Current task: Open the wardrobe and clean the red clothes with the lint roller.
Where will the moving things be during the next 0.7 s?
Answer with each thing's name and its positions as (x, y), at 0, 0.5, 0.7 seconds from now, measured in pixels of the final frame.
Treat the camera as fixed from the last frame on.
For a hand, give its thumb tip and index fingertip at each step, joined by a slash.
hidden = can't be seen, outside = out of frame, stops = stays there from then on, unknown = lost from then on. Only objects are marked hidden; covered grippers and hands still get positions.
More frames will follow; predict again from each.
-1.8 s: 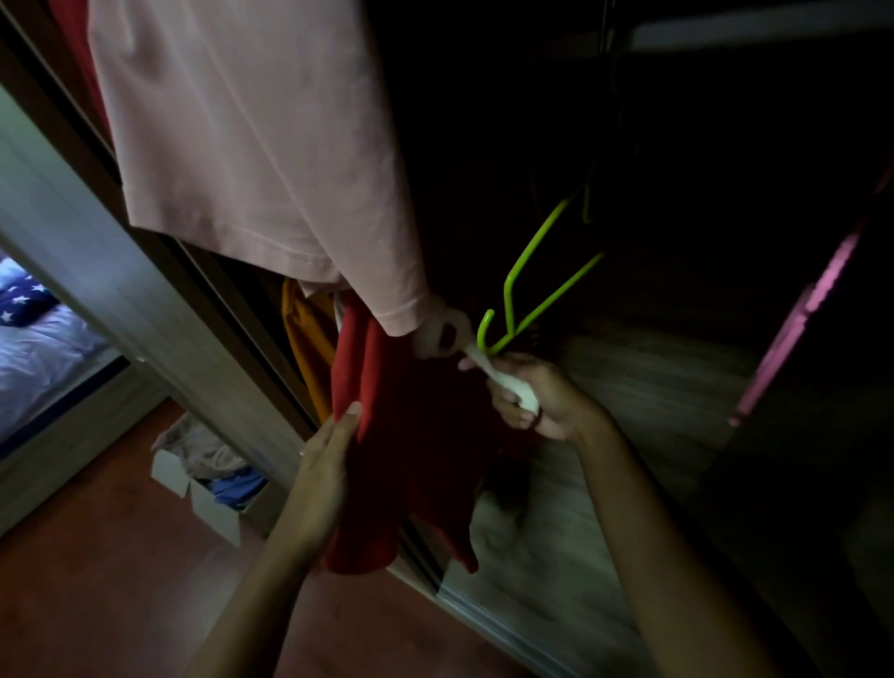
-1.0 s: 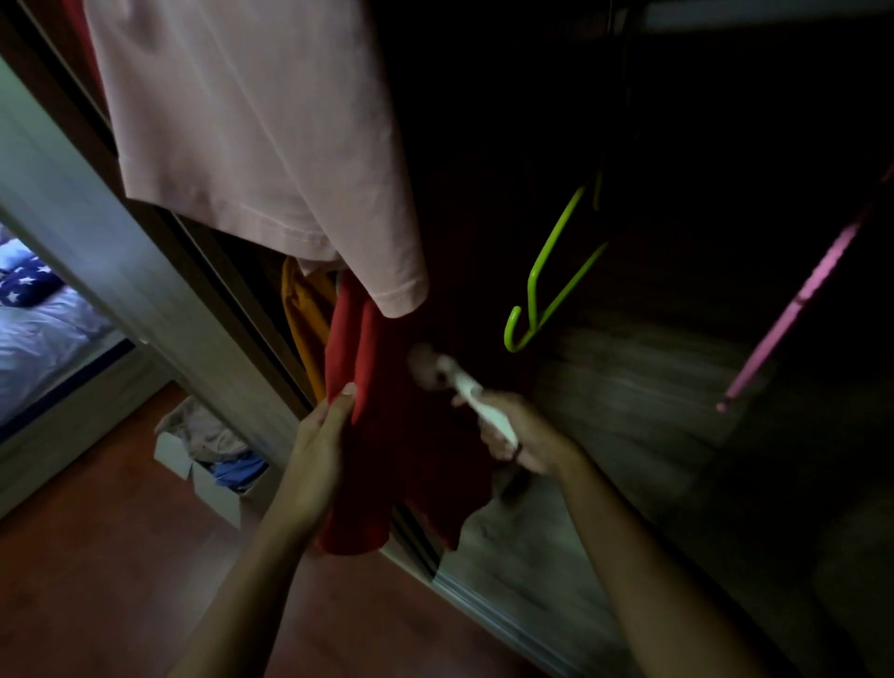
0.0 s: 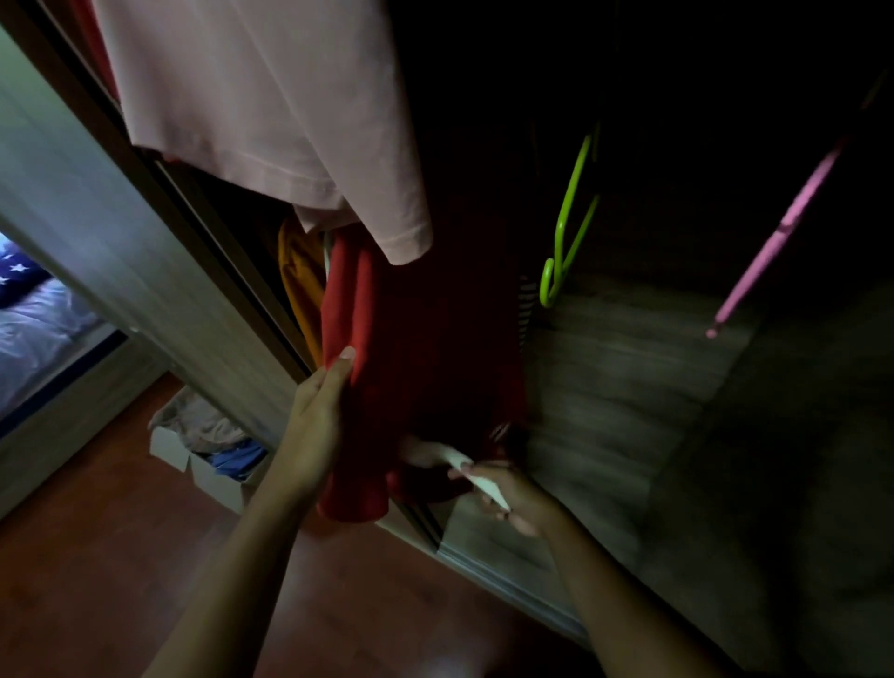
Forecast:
white lint roller: (450, 457) (453, 436) (477, 531)
plain red garment: (405, 363) (383, 402) (398, 395)
left hand: (348, 346)/(386, 362) (353, 356)/(395, 365) (389, 392)/(411, 408)
right hand: (463, 464)/(451, 474) (469, 450)/(453, 456) (499, 566)/(483, 567)

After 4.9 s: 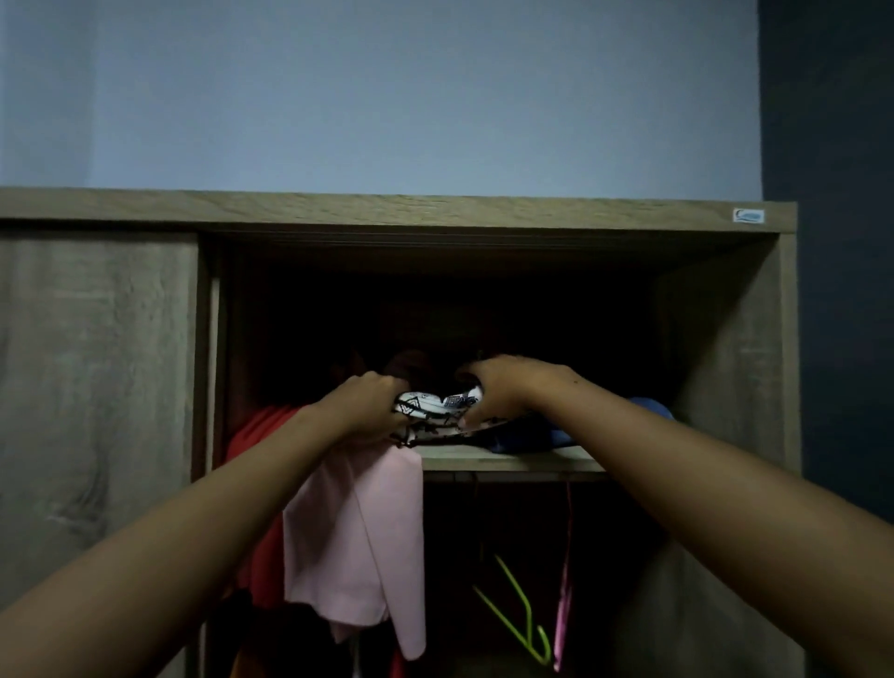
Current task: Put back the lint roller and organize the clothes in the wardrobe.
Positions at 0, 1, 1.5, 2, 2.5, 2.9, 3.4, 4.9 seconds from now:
black and white patterned garment: (436, 407) (574, 331) (598, 376) (561, 385) (601, 391) stops
pink polo shirt: (358, 538) (358, 538) (358, 538) (358, 538) (365, 527) (389, 524) (441, 578) outside
left hand: (413, 414)/(403, 405) (537, 339)/(537, 307) (570, 367)/(563, 376) (516, 396)/(500, 379) (392, 420)/(355, 386) (420, 408)/(419, 392) (427, 458)/(408, 459) (394, 501)/(407, 524)
right hand: (458, 428)/(461, 373) (609, 311)/(609, 292) (590, 357)/(590, 332) (575, 378)/(579, 368) (457, 411)/(468, 416) (467, 354)/(478, 375) (439, 421)/(452, 420) (484, 600)/(472, 591)

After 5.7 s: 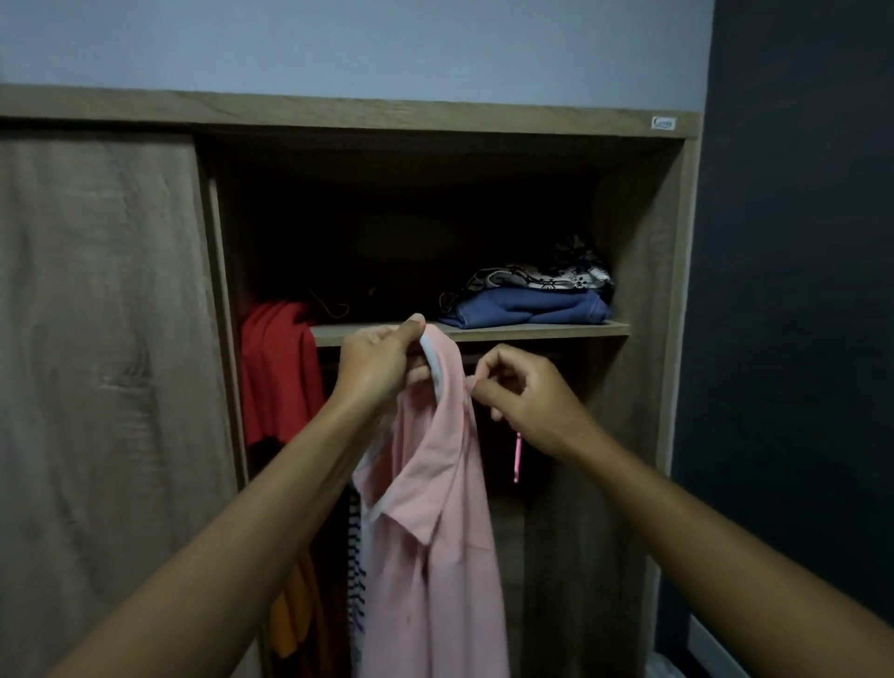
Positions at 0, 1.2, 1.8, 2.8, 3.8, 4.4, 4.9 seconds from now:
pink polo shirt: (433, 510) (495, 523) (429, 569) (402, 551) (402, 580) (428, 619) (430, 597)
green plastic hanger: (454, 434) (454, 434) (454, 434) (454, 434) (471, 466) (554, 445) (624, 323)
left hand: (422, 321)/(430, 340) (437, 423)/(428, 418) (430, 384)/(408, 385) (383, 411)/(378, 440) (378, 421)/(373, 449) (406, 395)/(393, 423) (414, 364)/(401, 390)
right hand: (465, 383)/(482, 388) (510, 331)/(499, 324) (472, 454)/(460, 439) (445, 427)/(447, 447) (455, 479)/(460, 469) (556, 454)/(550, 471) (628, 351)/(575, 374)

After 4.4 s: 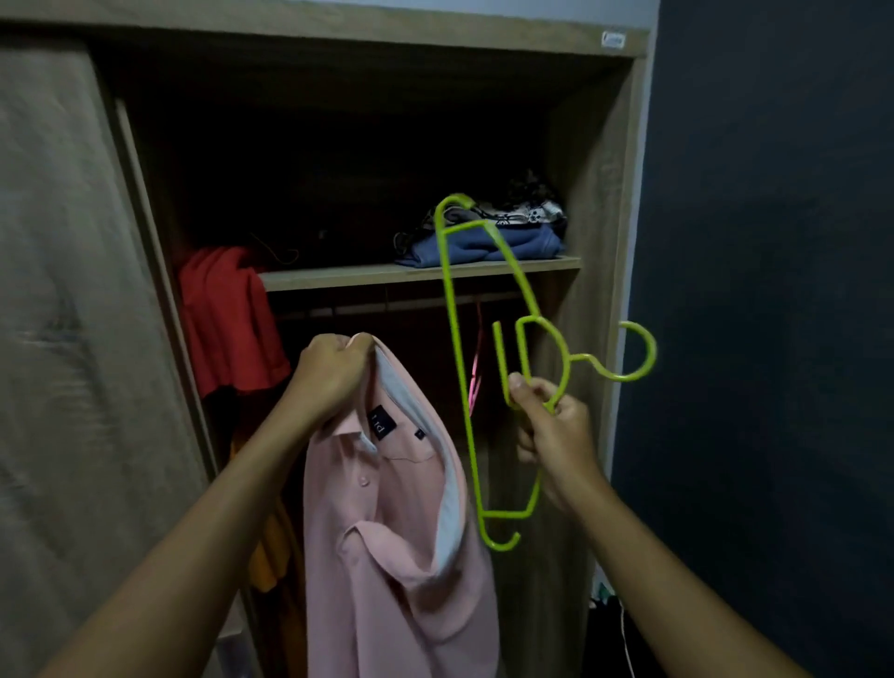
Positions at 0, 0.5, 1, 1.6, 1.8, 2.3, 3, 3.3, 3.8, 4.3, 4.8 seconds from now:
pink polo shirt: (398, 531) (388, 512) (379, 486) (413, 497) (436, 496) (387, 494) (356, 496) (305, 491) (324, 511) (345, 548) (369, 608)
green plastic hanger: (510, 366) (571, 235) (423, 275) (446, 341) (444, 357) (447, 364) (410, 383) (406, 344) (403, 349) (408, 366) (422, 382)
left hand: (364, 333)/(353, 360) (370, 300)/(358, 325) (371, 293)/(380, 291) (276, 355)/(280, 334) (293, 336)/(292, 328) (327, 341)/(306, 328) (344, 277)/(318, 311) (350, 362)/(334, 389) (380, 336)/(317, 361) (378, 353)/(330, 347) (399, 352)/(372, 343)
right hand: (512, 378)/(507, 394) (576, 266)/(527, 294) (447, 317)/(453, 354) (474, 377)/(515, 384) (463, 391)/(510, 377) (452, 275)/(462, 288) (389, 277)/(420, 306) (383, 223)/(421, 255) (375, 235)/(410, 262) (380, 242)/(416, 274) (393, 247)/(420, 274)

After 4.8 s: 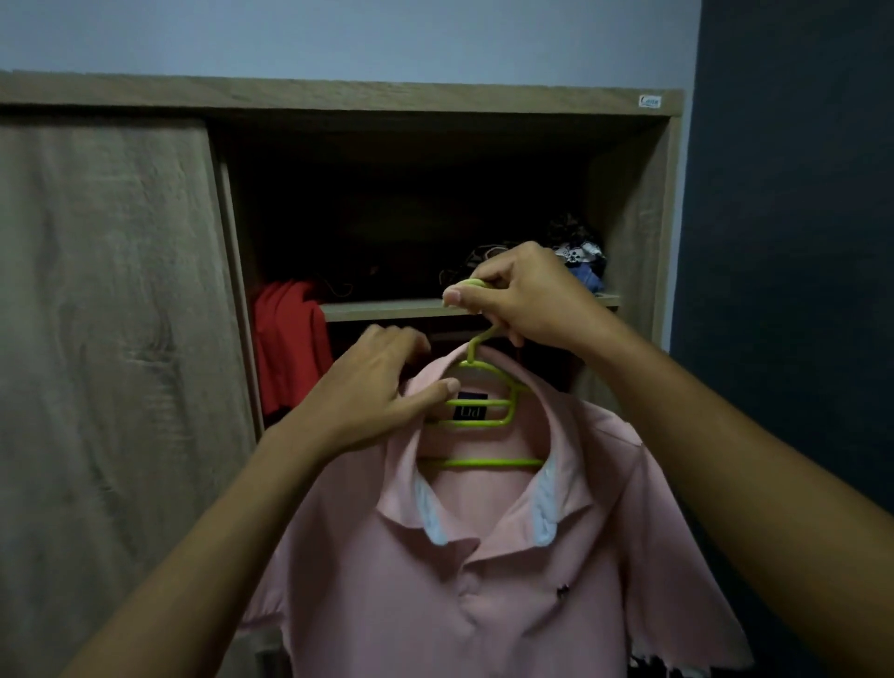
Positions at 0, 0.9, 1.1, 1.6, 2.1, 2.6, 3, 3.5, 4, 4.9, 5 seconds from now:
plain red garment: hidden (400, 475) (400, 475) (427, 527) (427, 480) (430, 490) (429, 432) (429, 432) hidden hidden hidden
pink polo shirt: (475, 559) (586, 575) (587, 561) (503, 509) (481, 476) (482, 473) (459, 431) stops
green plastic hanger: (472, 408) (485, 459) (484, 444) (475, 367) (455, 333) (449, 346) hidden hidden hidden hidden hidden
red polo shirt with white trim: (289, 343) (289, 343) (289, 343) (289, 343) (289, 343) (289, 343) (289, 343) (331, 332) (371, 336) (366, 312) (378, 322)
left hand: (451, 380)/(425, 371) (409, 394)/(393, 414) (404, 411)/(395, 426) (426, 406)/(399, 410) (409, 416)/(399, 408) (417, 408)/(402, 401) (411, 291)/(408, 299) (308, 296)/(297, 291) (408, 336)/(390, 330) (418, 331)/(450, 296) (408, 326)/(455, 298)
right hand: (450, 287)/(472, 310) (520, 413)/(545, 445) (522, 416)/(530, 441) (487, 415)/(486, 430) (458, 375)/(472, 382) (449, 378)/(464, 397) (432, 311)/(451, 338) (387, 271)/(403, 298) (343, 279)/(394, 266) (453, 324)/(437, 318) (464, 325)/(451, 324)

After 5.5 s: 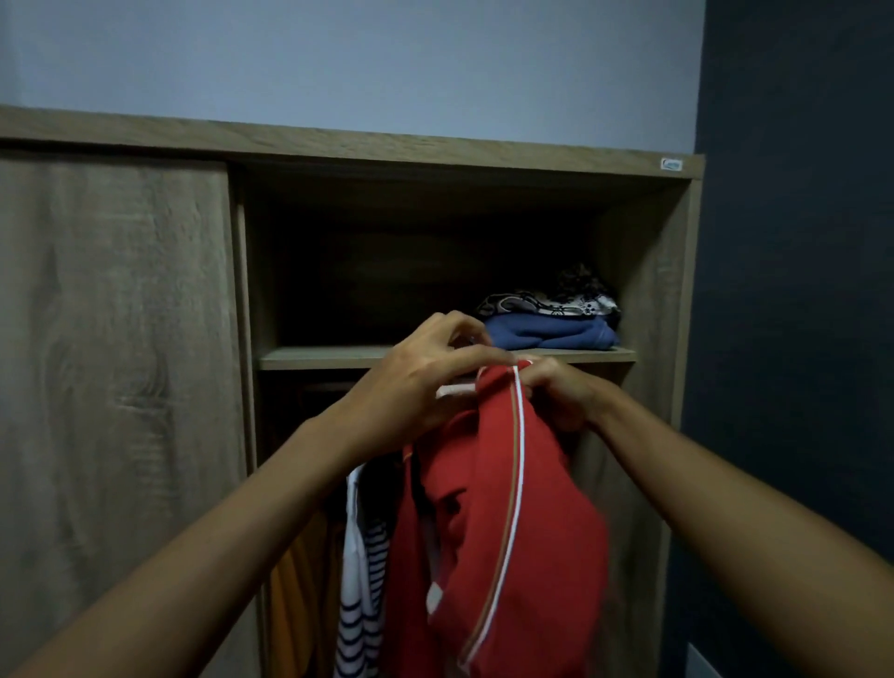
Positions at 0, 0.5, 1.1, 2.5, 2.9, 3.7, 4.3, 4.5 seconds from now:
red polo shirt with white trim: (503, 524) (490, 526) (482, 564) (462, 554) (457, 574) (413, 665) (429, 629) (447, 626)
pink plastic hanger: hidden hidden hidden (527, 459) (539, 454) (572, 542) (475, 334) (526, 403)
left hand: (486, 386)/(514, 357) (492, 340)/(492, 345) (472, 373)/(462, 372) (465, 424)/(459, 449) (457, 432)/(448, 458) (473, 442)/(447, 482) (453, 392)/(477, 382) (383, 390)/(427, 365)
right hand: (514, 401)/(490, 400) (494, 443)/(481, 428) (500, 433)/(498, 443) (515, 453)/(525, 454) (529, 464)/(531, 459) (593, 501)/(569, 515) (542, 373)/(532, 405) (562, 402)/(579, 449)

